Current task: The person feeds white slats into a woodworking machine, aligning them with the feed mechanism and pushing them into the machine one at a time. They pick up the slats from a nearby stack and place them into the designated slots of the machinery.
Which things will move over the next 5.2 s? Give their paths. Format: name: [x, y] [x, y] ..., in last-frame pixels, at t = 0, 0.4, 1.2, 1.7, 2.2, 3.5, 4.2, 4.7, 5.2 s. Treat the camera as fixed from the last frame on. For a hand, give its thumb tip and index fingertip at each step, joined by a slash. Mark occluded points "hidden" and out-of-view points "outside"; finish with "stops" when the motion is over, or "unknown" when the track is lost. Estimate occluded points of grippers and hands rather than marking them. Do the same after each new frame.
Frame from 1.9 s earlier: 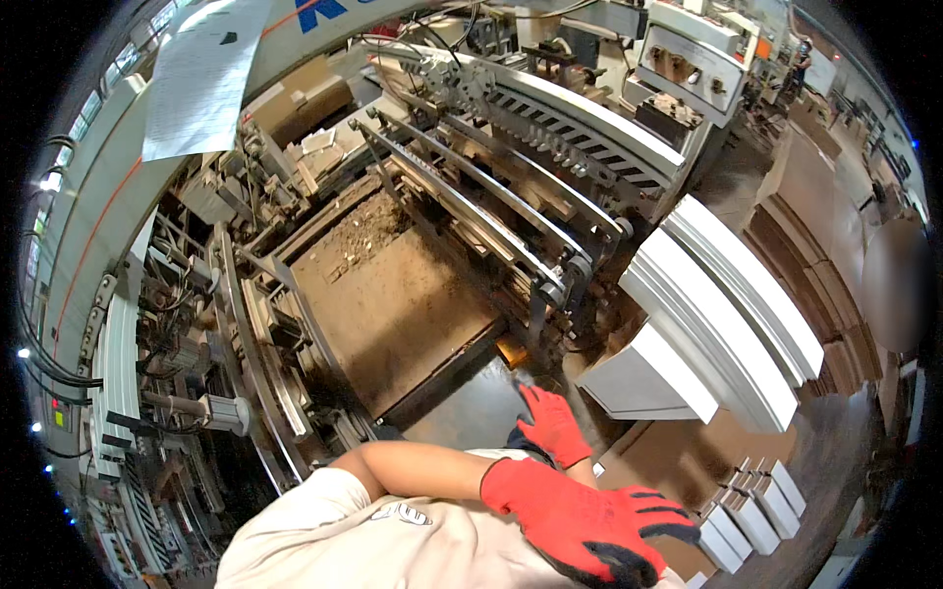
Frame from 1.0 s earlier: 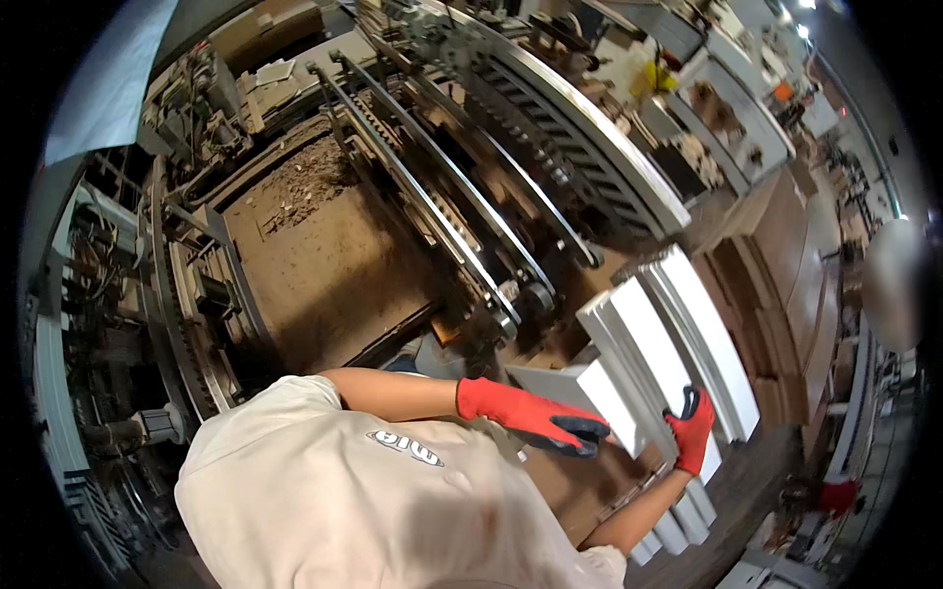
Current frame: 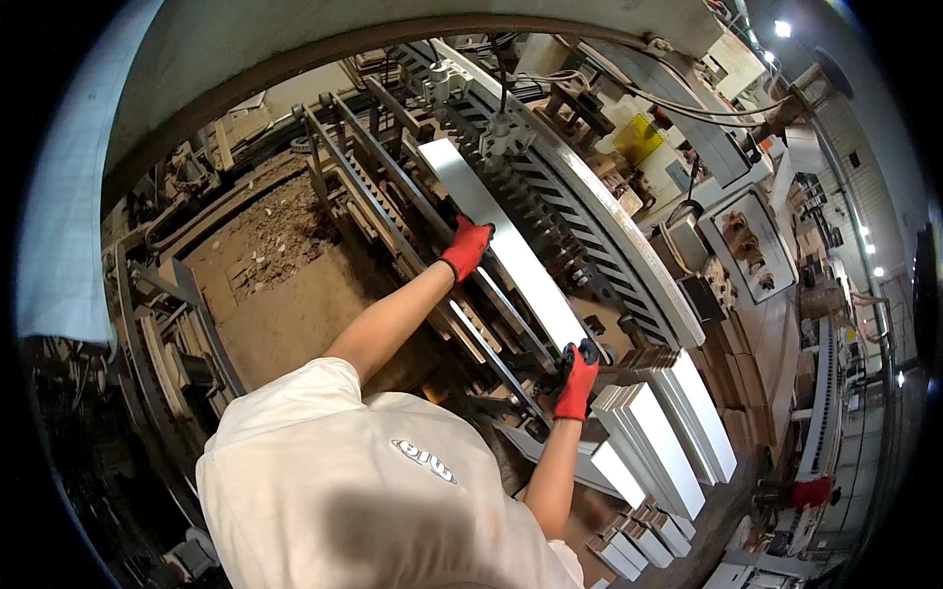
white slat: [508, 243] [518, 219] [527, 215] [533, 224] [535, 228] [515, 208] [511, 219] [533, 227] [524, 222]
left hand: [489, 226]/[457, 212] [508, 213]/[473, 191] [506, 218]/[481, 189] [518, 250]/[489, 204] [513, 241]/[487, 195] [499, 215]/[482, 189] [495, 219]/[485, 204] [524, 247]/[499, 205] [528, 253]/[501, 210]
right hand: [573, 342]/[580, 339] [582, 314]/[588, 312] [589, 299]/[584, 302] [563, 326]/[574, 318] [523, 351]/[534, 342] [505, 320]/[516, 319] [500, 327]/[512, 323] [526, 354]/[538, 342] [529, 356]/[541, 344]

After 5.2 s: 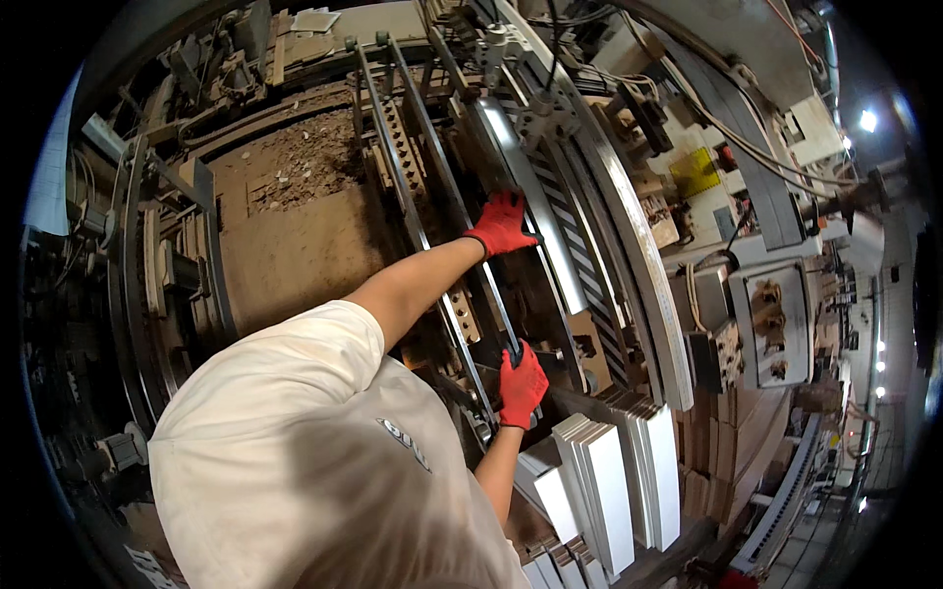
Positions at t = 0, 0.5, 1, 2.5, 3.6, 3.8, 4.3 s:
white slat: [538, 206] [539, 204] [544, 201] [388, 137] [393, 145] stops
white slat: [611, 498] [611, 498] [611, 498] [608, 499] [521, 292] [529, 261] [554, 224]
left hand: [536, 241]/[520, 188] [536, 243]/[519, 191] [538, 244]/[523, 195] [368, 161]/[342, 135] [476, 201]/[471, 220] [499, 182]/[487, 185] [545, 220]/[526, 193]
right hand: [505, 351]/[523, 341] [554, 320]/[572, 324] [558, 305]/[576, 304] [578, 471]/[619, 460] [545, 409]/[580, 410] [565, 390]/[574, 382] [588, 332]/[589, 330]

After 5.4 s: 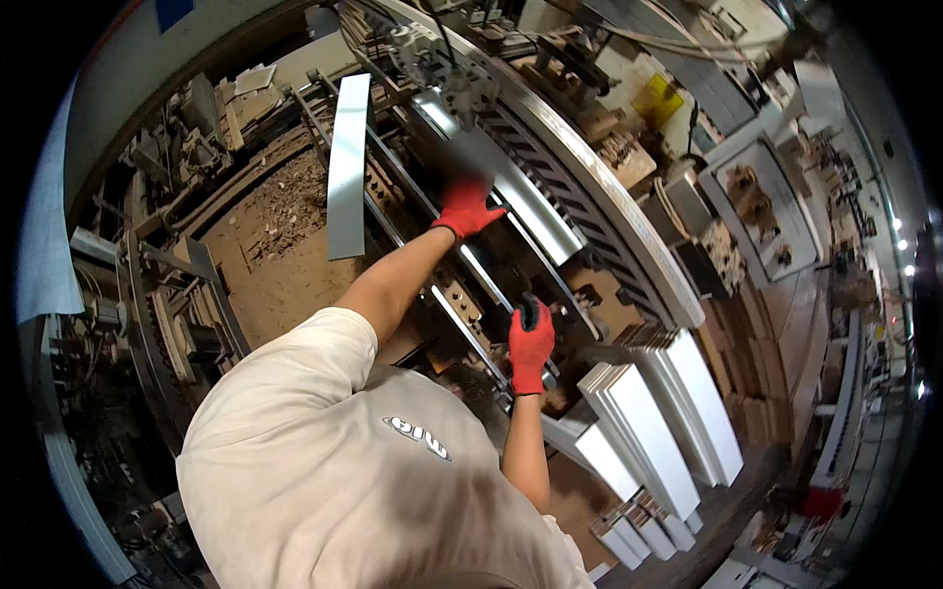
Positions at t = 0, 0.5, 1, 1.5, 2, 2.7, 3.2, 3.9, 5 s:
white slat: [504, 177] [503, 180] [495, 180] [499, 178] [498, 177] [494, 177] [495, 175] [493, 179] [473, 193]
left hand: [506, 213]/[481, 170] [499, 209]/[475, 167] [498, 209]/[472, 167] [508, 209]/[478, 167] [505, 208]/[476, 165] [507, 212]/[475, 169] [507, 211]/[475, 171] [500, 210]/[470, 165] [486, 227]/[457, 217]
right hand: [519, 309]/[532, 296] [496, 325]/[515, 303] [497, 326]/[516, 304] [515, 335]/[529, 324] [511, 332]/[531, 322] [513, 334]/[535, 324] [512, 333]/[535, 322] [529, 288]/[549, 279] [524, 318]/[539, 303]

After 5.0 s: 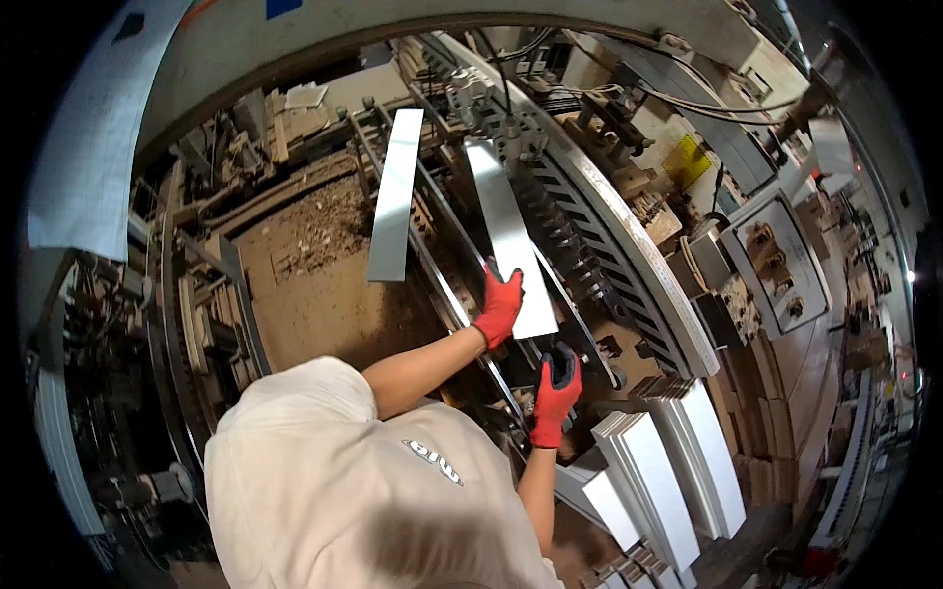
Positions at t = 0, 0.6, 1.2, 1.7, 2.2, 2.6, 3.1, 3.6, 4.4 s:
white slat: [508, 236] [383, 191] [392, 175] [397, 187] [388, 188] stops
white slat: [667, 489] [667, 489] [667, 489] [662, 496] [651, 486] [571, 423] [522, 338] [536, 244] [533, 220]
left hand: [517, 269]/[491, 258] [372, 217]/[364, 204] [400, 236]/[373, 200] [417, 241]/[397, 197] [533, 397]/[556, 375] [487, 314]/[497, 298] [438, 235]/[450, 236] [525, 231]/[492, 207] [525, 213]/[495, 189]
right hand: [546, 359]/[562, 346] [542, 359]/[559, 353] [537, 372]/[560, 359] [630, 482]/[666, 463] [619, 473]/[649, 443] [524, 407]/[560, 376] [582, 443]/[603, 435] [594, 347]/[603, 343] [601, 302]/[605, 305]

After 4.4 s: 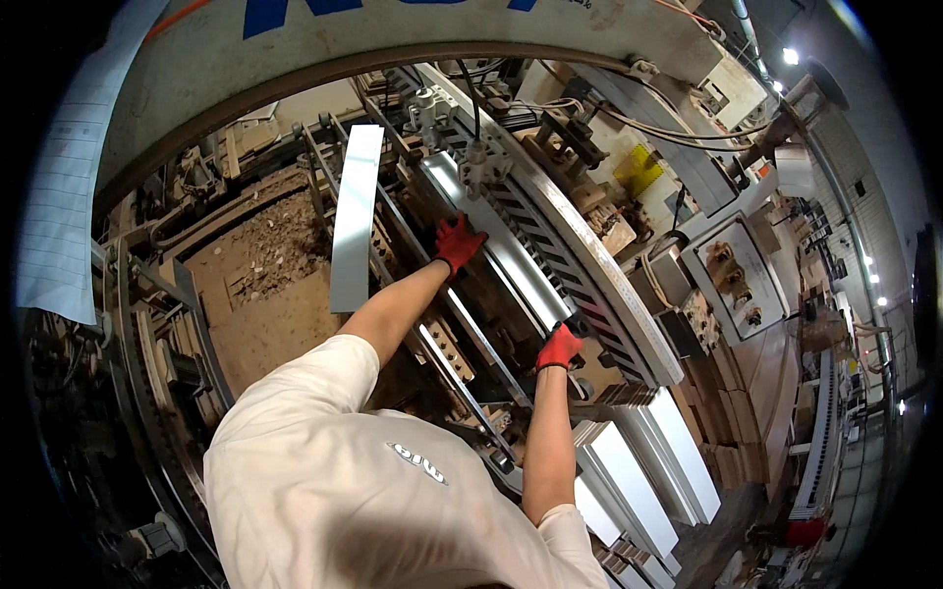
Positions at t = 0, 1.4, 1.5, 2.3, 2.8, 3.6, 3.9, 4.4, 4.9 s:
left hand: [491, 237]/[460, 212] [473, 266]/[454, 230] [480, 267]/[460, 230] [503, 275]/[477, 233] stops
right hand: [565, 320]/[569, 322] [499, 383]/[508, 375] [499, 382]/[509, 374] [508, 385]/[522, 375] [514, 390]/[531, 379] [506, 390]/[530, 381] [507, 390]/[531, 381] [532, 378]/[546, 375] [530, 344]/[557, 339]

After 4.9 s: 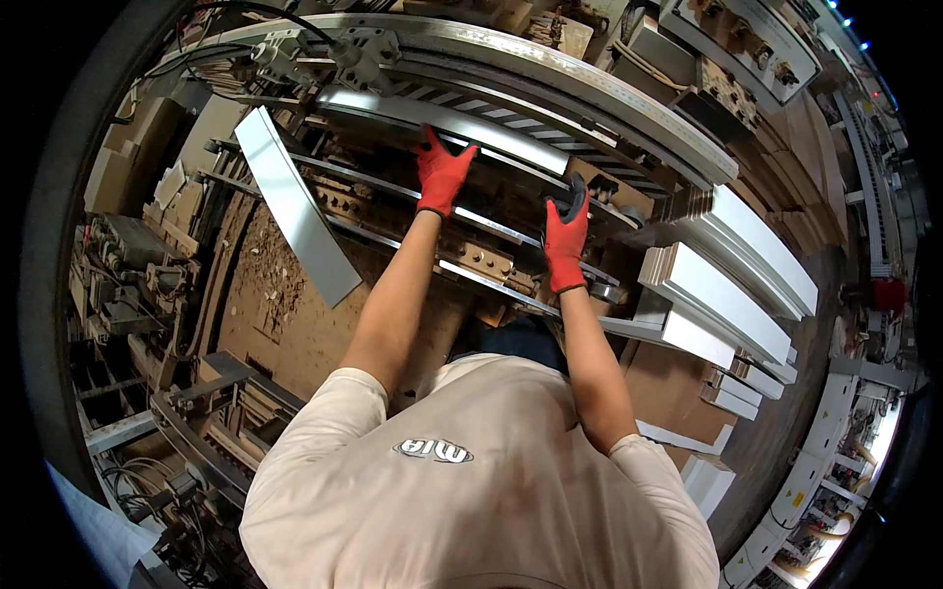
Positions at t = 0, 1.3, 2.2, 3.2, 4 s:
white slat: [446, 124] [391, 226] [292, 199] [293, 185] [288, 190]
left hand: [476, 148]/[420, 124] [405, 247]/[371, 237] [307, 174]/[249, 176] [299, 142]/[252, 154] [284, 149]/[238, 162]
right hand: [547, 199]/[572, 178] [578, 251]/[594, 233] [581, 249]/[593, 236] [576, 254]/[595, 244] [571, 250]/[582, 246]

